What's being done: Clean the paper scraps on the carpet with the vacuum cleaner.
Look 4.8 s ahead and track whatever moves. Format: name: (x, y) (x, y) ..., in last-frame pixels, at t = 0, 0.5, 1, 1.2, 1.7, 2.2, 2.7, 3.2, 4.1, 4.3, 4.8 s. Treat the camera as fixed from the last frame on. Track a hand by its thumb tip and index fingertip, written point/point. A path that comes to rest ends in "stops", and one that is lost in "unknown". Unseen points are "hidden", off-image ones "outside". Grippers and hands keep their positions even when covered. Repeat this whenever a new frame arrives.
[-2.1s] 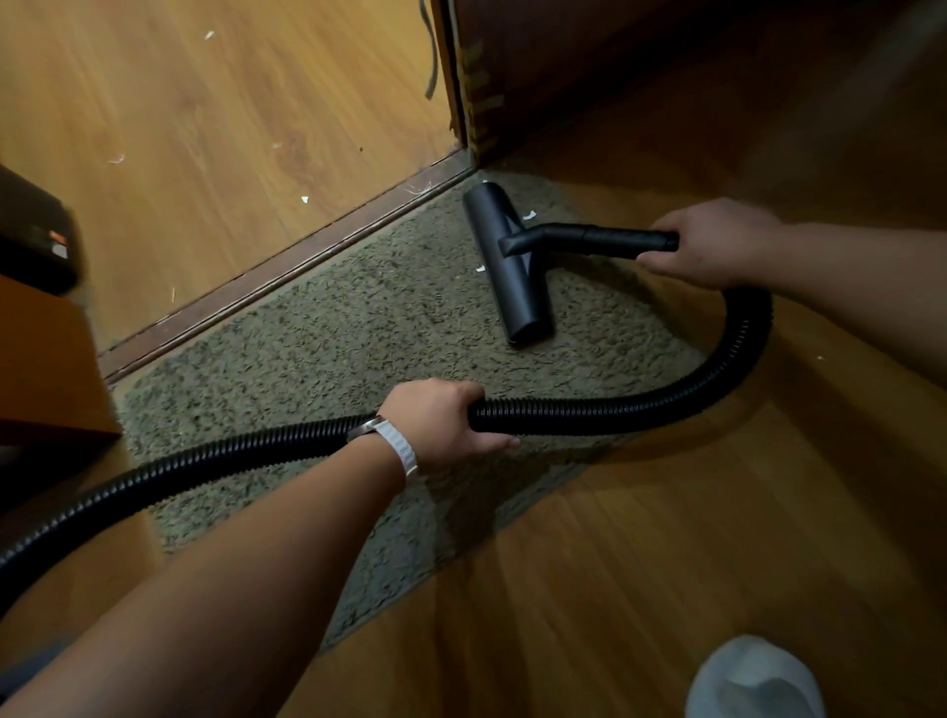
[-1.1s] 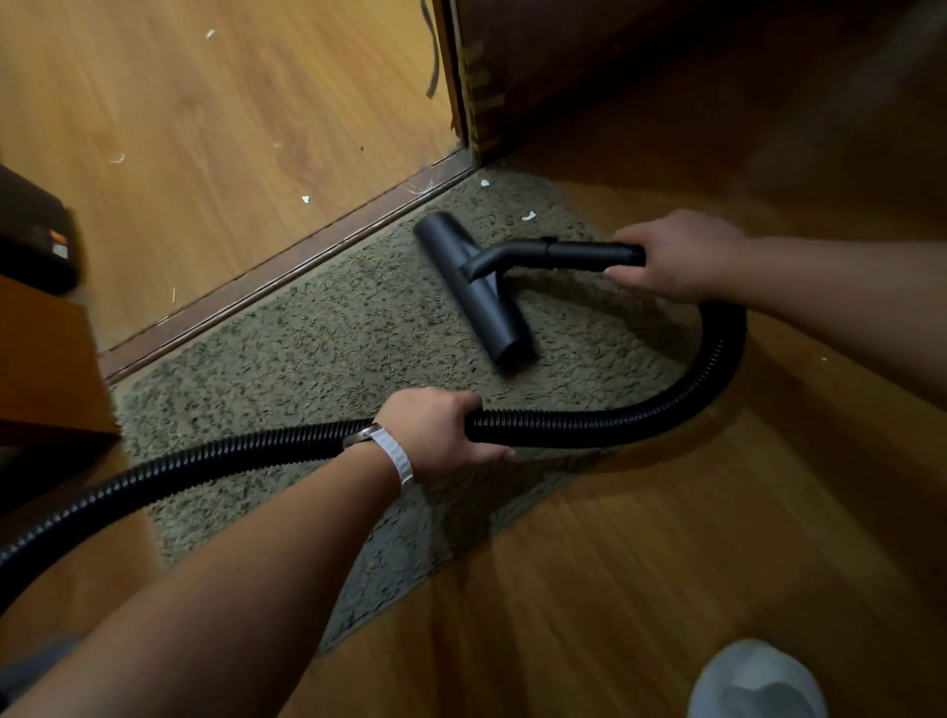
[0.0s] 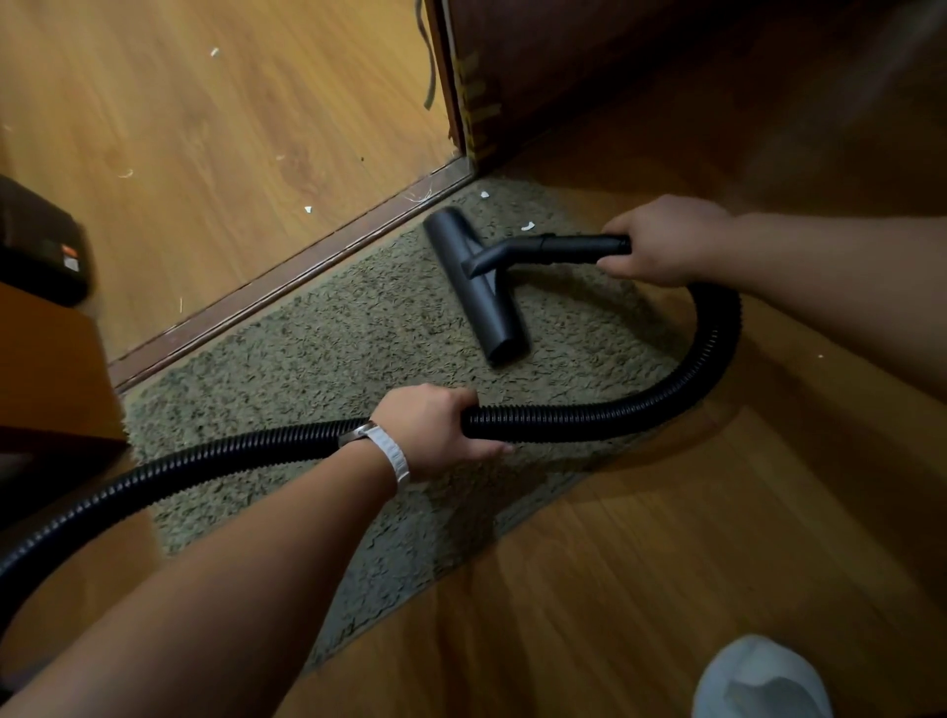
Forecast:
black vacuum hose with floor nozzle: (562, 423) (574, 420) (575, 416) (575, 416) (573, 429) (560, 422) (565, 431) (551, 410) (552, 390) (550, 359) (541, 309)
left hand: (511, 441)/(464, 419) (518, 439)/(470, 418) (518, 436)/(469, 413) (523, 436)/(472, 415) (517, 447)/(469, 420) (510, 441)/(462, 416) (512, 447)/(468, 423) (498, 428)/(451, 406) (505, 420)/(454, 401) (506, 390)/(454, 381) (501, 333)/(451, 335)
right hand: (600, 262)/(612, 258) (637, 257)/(643, 246) (657, 251)/(674, 247) (654, 254)/(670, 251) (617, 276)/(625, 269) (596, 256)/(609, 251) (601, 284)/(610, 281) (626, 234)/(646, 231) (599, 201)/(615, 191) (593, 175)/(610, 163) (586, 155)/(597, 139)

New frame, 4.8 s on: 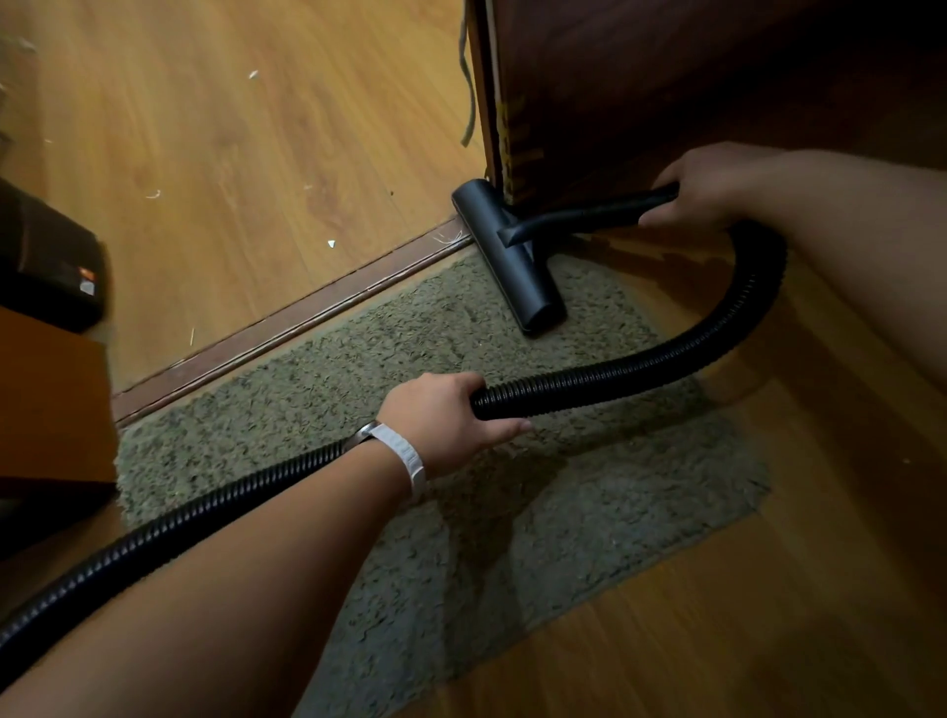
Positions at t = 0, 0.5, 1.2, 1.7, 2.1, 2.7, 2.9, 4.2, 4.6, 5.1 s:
black vacuum hose with floor nozzle: (577, 386) (570, 407) (577, 441) (574, 437) (571, 436) (574, 431) (574, 432) (548, 466) (553, 448) (562, 486)
left hand: (531, 418)/(472, 410) (524, 429)/(471, 412) (532, 459)/(479, 435) (529, 463)/(473, 440) (525, 463)/(469, 441) (526, 461)/(469, 438) (524, 459)/(469, 437) (497, 488)/(450, 461) (501, 478)/(450, 455) (504, 513)/(456, 479)
right hand: (640, 215)/(653, 195) (621, 241)/(627, 229) (629, 272)/(638, 268) (623, 251)/(633, 239) (611, 258)/(621, 251) (638, 254)/(648, 242) (634, 257)/(645, 245) (572, 293)/(579, 283) (612, 274)/(615, 254) (620, 317)/(620, 298)

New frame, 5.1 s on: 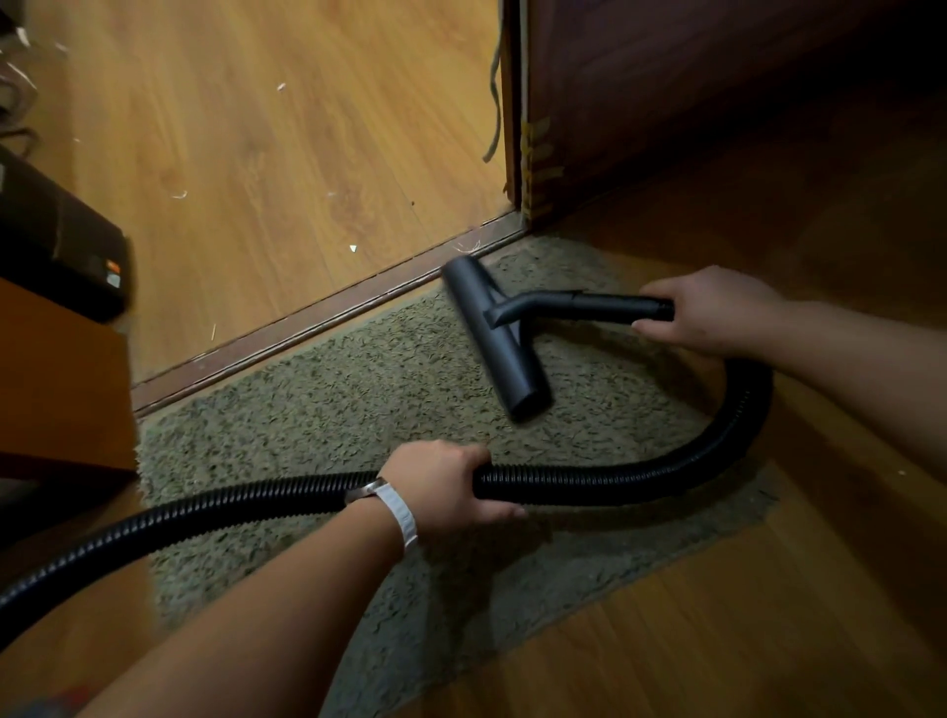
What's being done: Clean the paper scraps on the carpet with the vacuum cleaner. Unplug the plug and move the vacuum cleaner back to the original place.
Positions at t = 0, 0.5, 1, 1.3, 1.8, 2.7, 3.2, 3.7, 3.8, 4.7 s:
black vacuum hose with floor nozzle: (574, 486) (497, 564) (496, 599) (438, 615) outside stops
left hand: (522, 506)/(474, 474) (451, 587)/(410, 541) (427, 613)/(408, 553) (339, 618)/(334, 542) outside outside outside outside outside unknown
right hand: (635, 325)/(634, 308) (520, 395)/(520, 378) (549, 439)/(538, 386) (497, 435)/(465, 377) outside outside outside outside outside unknown

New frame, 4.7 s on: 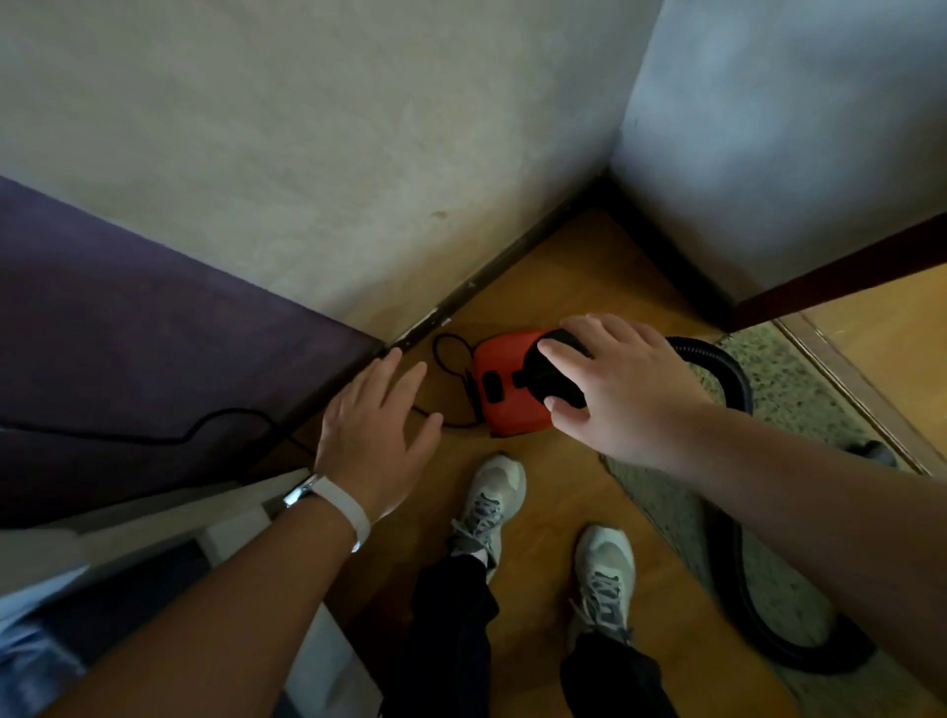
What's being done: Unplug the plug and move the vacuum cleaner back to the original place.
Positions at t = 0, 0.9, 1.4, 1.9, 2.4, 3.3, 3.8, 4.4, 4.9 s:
black power cord with plug: (222, 413) (222, 413) (43, 305) (119, 383) (196, 341) (538, 376) (441, 288) (546, 295) (483, 240)
left hand: (434, 411)/(417, 365) outside outside (3, 444)/(8, 496) (122, 383)/(130, 412) (535, 369)/(534, 392) (429, 276)/(413, 298) (553, 313)/(539, 322) (496, 243)/(512, 228)
right hand: (554, 404)/(555, 356) (13, 488)/(24, 393) outside/(36, 429) (188, 487)/(227, 499) (459, 417)/(469, 437) (610, 355)/(642, 383) (588, 356)/(595, 390) (520, 367)/(522, 402) (580, 375)/(581, 403)

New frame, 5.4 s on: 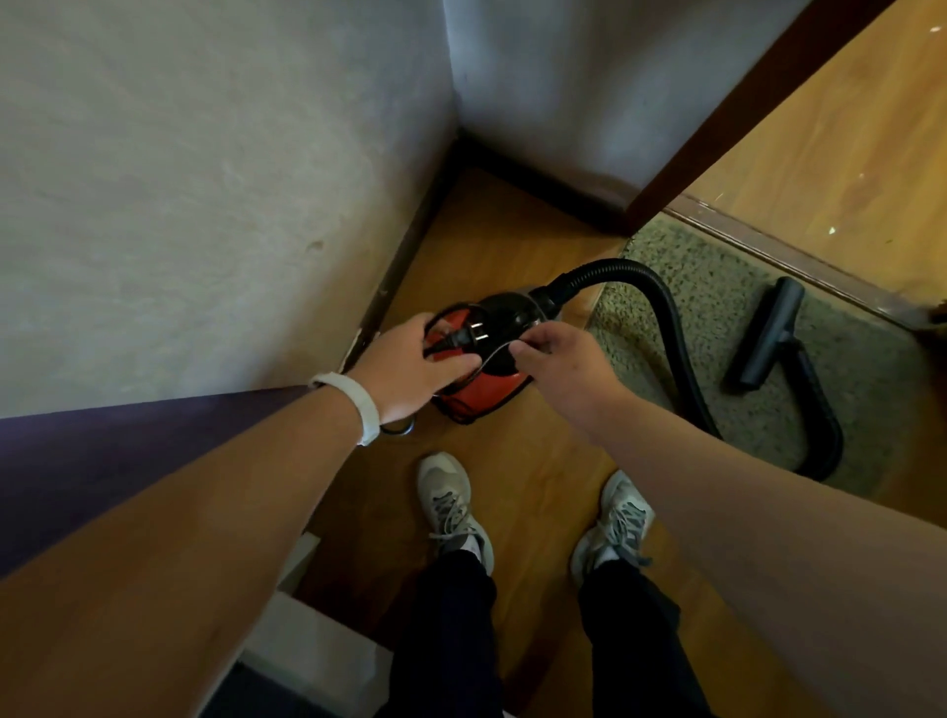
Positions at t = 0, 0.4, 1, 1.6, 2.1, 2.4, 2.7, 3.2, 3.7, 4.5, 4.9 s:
red and black vacuum cleaner body: (491, 349) (491, 349) (491, 349) (500, 341) (498, 343) (503, 345) (508, 346) (526, 339) (644, 313) hidden hidden
black vacuum hose with floor nozzle: (692, 400) (692, 400) (692, 400) (692, 400) (630, 322) (637, 366) (664, 373) (758, 337) hidden hidden hidden
black power cord with plug: (459, 338) (505, 350) (513, 311) (522, 308) (514, 313) (512, 311) (517, 303) (525, 283) (659, 180) hidden hidden
left hand: (481, 356)/(463, 333) (546, 388)/(532, 353) (514, 328)/(500, 306) (533, 324)/(506, 304) (530, 324)/(506, 306) (531, 325)/(503, 301) (535, 324)/(505, 301) (550, 306)/(523, 288) (718, 235)/(664, 206) unknown
right hand: (509, 337)/(508, 347) (525, 313)/(523, 322) (552, 310)/(559, 279) (576, 309)/(569, 268) (608, 307)/(616, 289) (609, 374)/(623, 360) (639, 395)/(650, 386) (689, 358)/(703, 355) outside unknown

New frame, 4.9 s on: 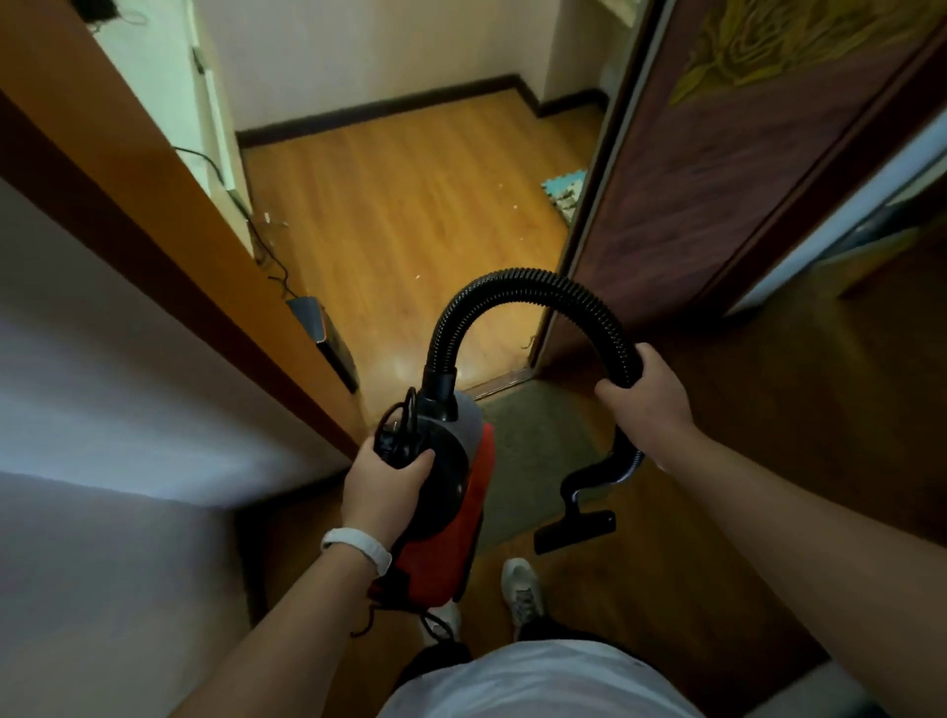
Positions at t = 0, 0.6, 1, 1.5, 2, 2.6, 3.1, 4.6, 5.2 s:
red and black vacuum cleaner body: (436, 500) (652, 430) (868, 426) outside outside outside outside outside outside
black vacuum hose with floor nozzle: (623, 366) outside outside outside outside outside outside outside outside
black power cord with plug: (397, 432) (645, 340) (867, 329) outside outside outside outside outside outside
left hand: (430, 447)/(407, 438) (667, 370)/(647, 358) (906, 364)/(850, 354) outside outside outside outside outside outside
right hand: (599, 381)/(613, 369) (910, 414)/(940, 400) outside outside outside outside outside outside outside

